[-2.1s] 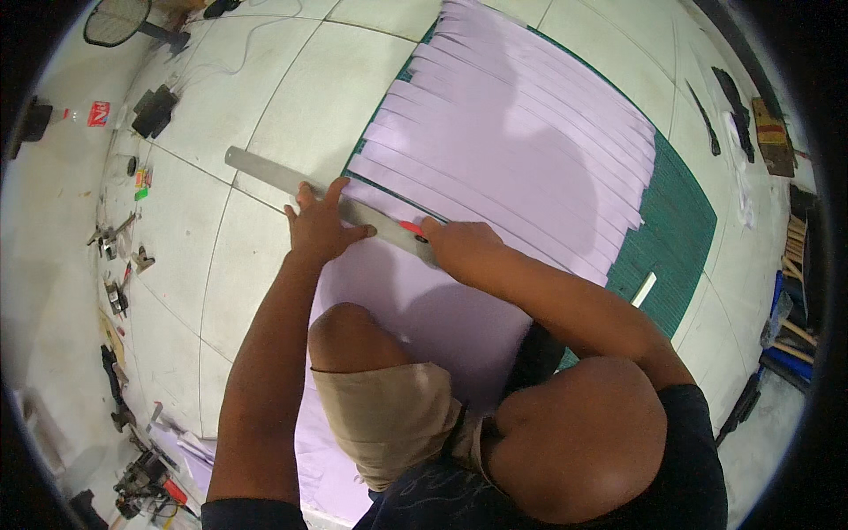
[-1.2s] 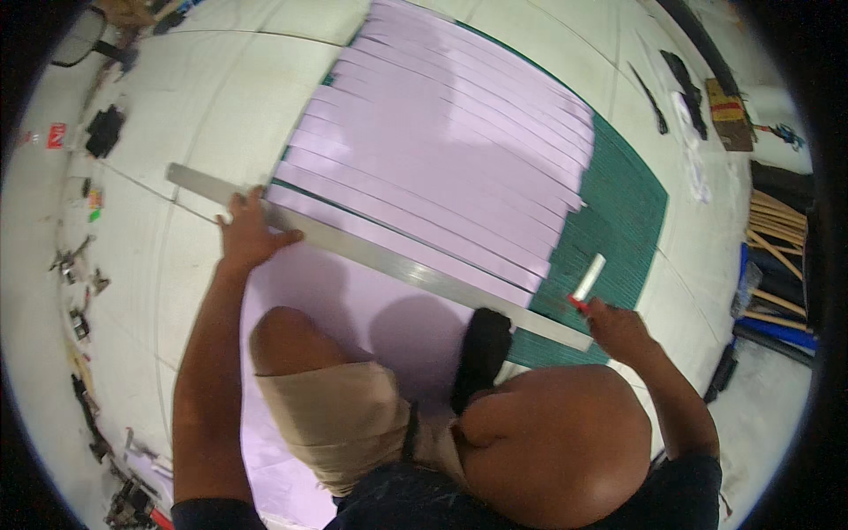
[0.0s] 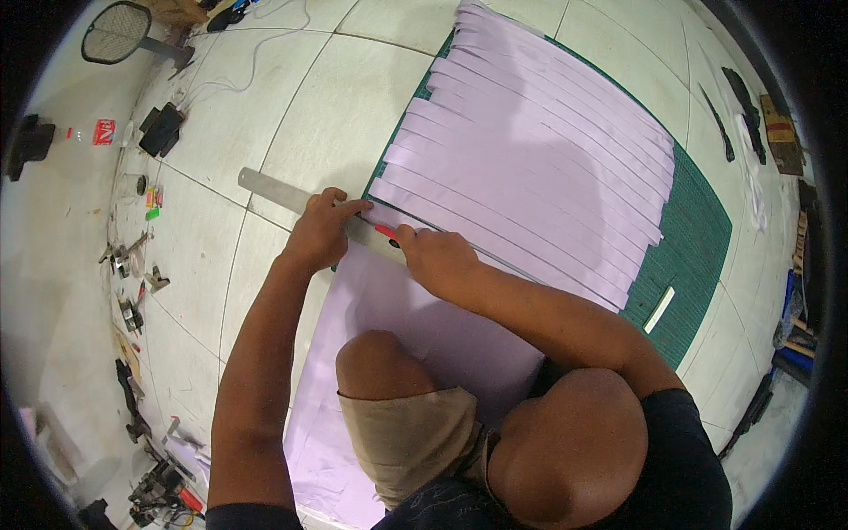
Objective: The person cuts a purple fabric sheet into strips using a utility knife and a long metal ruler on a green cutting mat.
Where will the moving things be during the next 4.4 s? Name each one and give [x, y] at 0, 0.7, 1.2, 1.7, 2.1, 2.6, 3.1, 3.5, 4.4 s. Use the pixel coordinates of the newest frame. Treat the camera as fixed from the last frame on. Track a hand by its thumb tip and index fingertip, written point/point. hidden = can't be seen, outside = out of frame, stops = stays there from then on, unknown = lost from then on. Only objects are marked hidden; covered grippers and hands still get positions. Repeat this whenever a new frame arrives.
red utility knife: [387, 233] [518, 293] [550, 295] [400, 254] [391, 235] [498, 288] [608, 336] [600, 313] [604, 316]
purple fabric strip: [488, 261] [488, 261] [488, 261] [488, 261] [488, 261] [488, 261] [549, 289] [580, 302] [548, 288]
left hand: [335, 231]/[364, 207] [342, 216]/[351, 196] [369, 213]/[354, 208] [366, 210]/[353, 203] [369, 209]/[358, 208] [359, 198]/[348, 191] [350, 201]/[339, 192] [345, 200]/[338, 187] [356, 201]/[342, 188]
right hand: [411, 253]/[413, 241] [544, 308]/[543, 294] [550, 318]/[560, 307] [427, 273]/[426, 259] [413, 256]/[414, 244] [519, 304]/[511, 285] [613, 355]/[622, 347] [584, 323]/[603, 323] [587, 321]/[603, 323]

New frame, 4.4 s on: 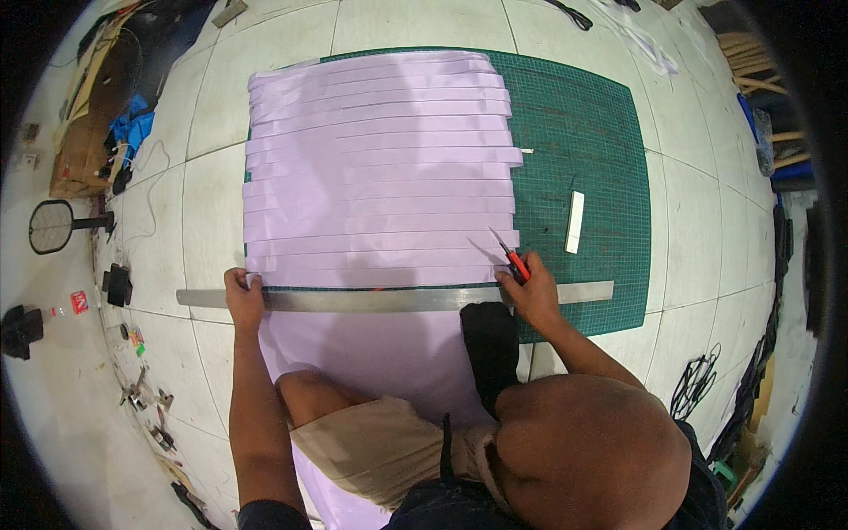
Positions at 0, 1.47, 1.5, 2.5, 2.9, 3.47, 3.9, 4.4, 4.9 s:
red utility knife: [517, 264] [553, 294] [554, 294] [556, 287] [551, 289] [560, 318] [576, 317] [578, 307] [565, 298]
long metal ruler: [395, 299] [400, 294] [401, 293] [405, 271] [403, 286] [412, 374] [418, 387] [410, 346] [414, 288]
left hand: [258, 277]/[244, 273] [286, 317]/[259, 314] [294, 321]/[267, 316] [299, 314]/[265, 293] [297, 295]/[269, 301] [288, 313]/[262, 334] [293, 317]/[264, 335] [294, 318]/[265, 327] [311, 318]/[269, 310]
right hand: [498, 278]/[522, 270] [542, 317]/[559, 293] [542, 316]/[558, 293] [538, 315]/[561, 290] [536, 320]/[559, 292] [545, 328]/[558, 306] [553, 329]/[571, 305] [552, 320]/[568, 299] [548, 319]/[561, 293]

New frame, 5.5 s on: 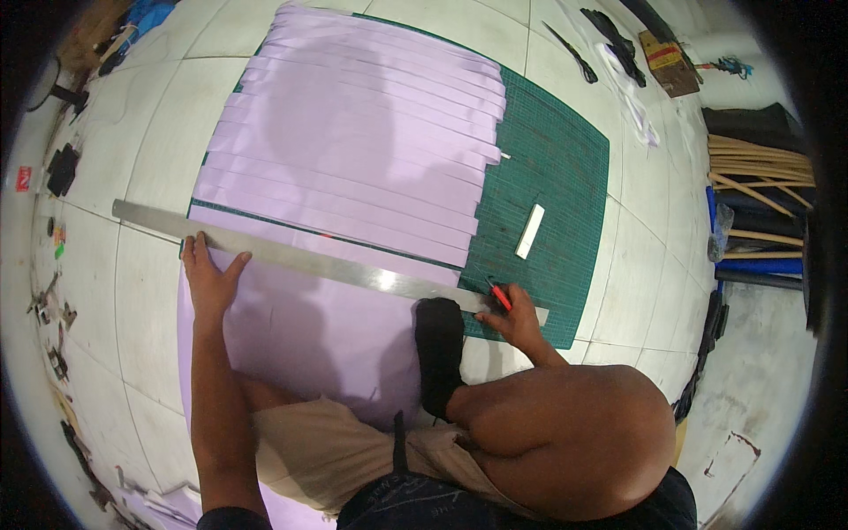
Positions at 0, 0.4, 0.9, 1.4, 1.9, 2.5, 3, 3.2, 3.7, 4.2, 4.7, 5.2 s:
red utility knife: [501, 297] [540, 235] [552, 209] [497, 219] [480, 222] [480, 217] [274, 125] [230, 137] [226, 144] [226, 147] [238, 134] [500, 197]
long metal ruler: [342, 270] [340, 274] [339, 277] [339, 277] [334, 276] [325, 278] [307, 261] [292, 252] [291, 251] [287, 251] [297, 252] [335, 264]
short metal gauge bar: [530, 231] [530, 231] [526, 236] [469, 257] [459, 256] [457, 256] [240, 182] [205, 187] [202, 193] [202, 194] [201, 187] [470, 239]
left hand: [243, 257]/[198, 233] [242, 260]/[197, 235] [239, 264]/[194, 237] [241, 261]/[197, 235] [240, 262]/[195, 236] [240, 268]/[195, 244] [260, 264]/[207, 241] [262, 260]/[210, 239] [262, 262]/[210, 239] [261, 262]/[209, 240] [266, 257]/[213, 235] [252, 258]/[208, 240]
right hand: [479, 319]/[501, 301] [521, 242]/[537, 239] [530, 221]/[540, 219] [476, 242]/[483, 220] [461, 241]/[467, 226] [461, 241]/[468, 221] [256, 153]/[271, 146] [217, 163]/[231, 155] [215, 171]/[228, 159] [219, 172]/[230, 158] [222, 159]/[235, 151] [485, 214]/[488, 202]

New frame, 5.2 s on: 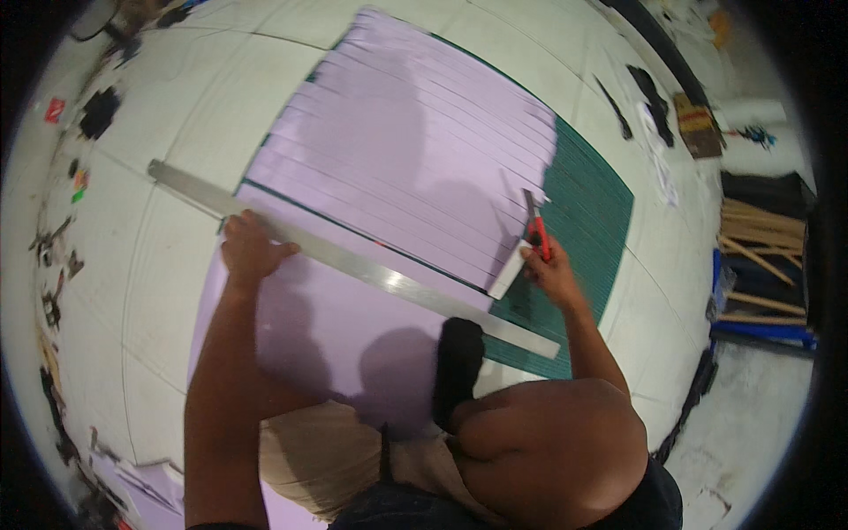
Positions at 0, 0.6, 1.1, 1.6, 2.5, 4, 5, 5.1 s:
red utility knife: [539, 236] [519, 254] [514, 254] [541, 261] [296, 215] [511, 326] [261, 206] [261, 208]
long metal ruler: [371, 270] [373, 275] [372, 276] [269, 232] stops
short metal gauge bar: [510, 270] [496, 284] [495, 283] [514, 289] [548, 272] stops
left hand: [292, 248]/[249, 220] [282, 248]/[241, 210] [279, 250]/[239, 211] [275, 251]/[240, 215] [264, 239]/[226, 205] [262, 236]/[240, 186] [271, 243]/[223, 183] [271, 242]/[223, 183]
right hand: [525, 249]/[527, 239] [505, 267]/[508, 258] [500, 266]/[504, 252] [527, 267]/[525, 265] [316, 235]/[320, 226] [527, 341]/[525, 330] [279, 230]/[287, 218] [277, 230]/[286, 218]

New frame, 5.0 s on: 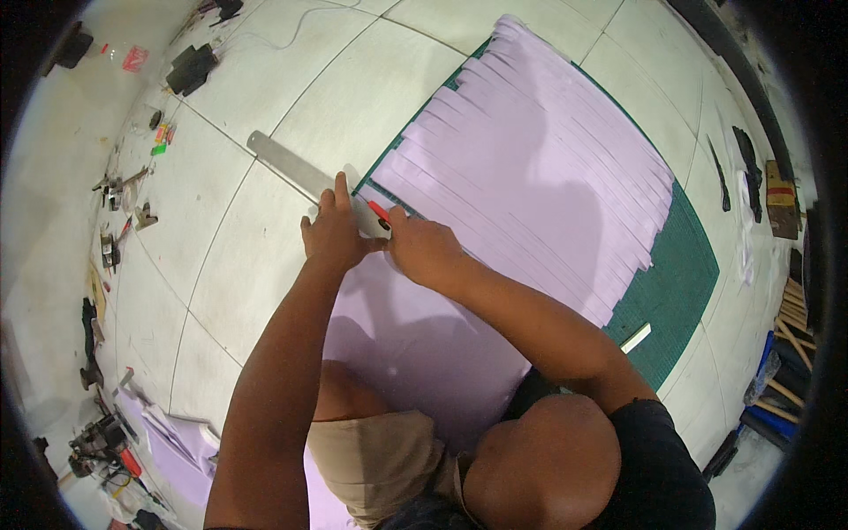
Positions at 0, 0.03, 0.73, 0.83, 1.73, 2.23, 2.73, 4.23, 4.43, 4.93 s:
red utility knife: [379, 213] [378, 215] [410, 241] [444, 262] [618, 375] [390, 224] [376, 215] [591, 324] [487, 253] [377, 213]
left hand: [382, 251]/[338, 178] [382, 251]/[338, 178] [382, 248]/[363, 189] [383, 245]/[363, 187] [375, 243]/[346, 183] [373, 241]/[337, 190] [375, 243]/[356, 181] [373, 237]/[346, 173] stops
right hand: [394, 243]/[405, 231] [393, 242]/[403, 231] [430, 261]/[432, 250] [462, 283]/[463, 269] [620, 389]/[627, 377] [412, 250]/[419, 241] [394, 237]/[400, 228] [596, 345]/[604, 334] [499, 279]/[508, 269] [392, 240]/[403, 229]

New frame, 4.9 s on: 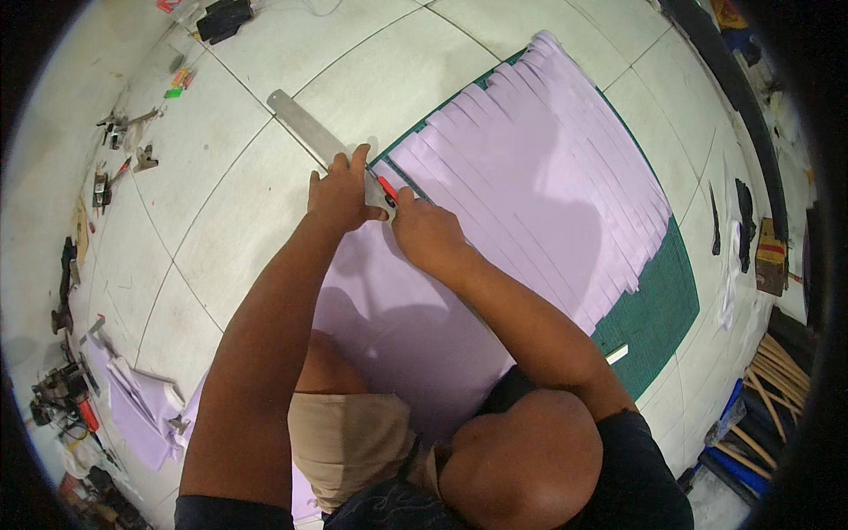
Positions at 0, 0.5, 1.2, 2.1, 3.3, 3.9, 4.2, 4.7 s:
red utility knife: [387, 189] [385, 191] [560, 382] [393, 207] [536, 358] [485, 282] [396, 212] [384, 194]
left hand: [380, 219]/[363, 149] [377, 217]/[378, 162] [368, 209]/[373, 156] [374, 215]/[368, 160] [366, 209]/[369, 156] [370, 212]/[361, 158] [370, 217]/[366, 161] [372, 216]/[369, 161]
right hand: [397, 219]/[409, 210] [407, 217]/[411, 211] [571, 402]/[570, 390] [413, 237]/[418, 225] [552, 382]/[551, 368] [499, 307]/[506, 300] [415, 243]/[421, 232] [400, 220]/[404, 214]

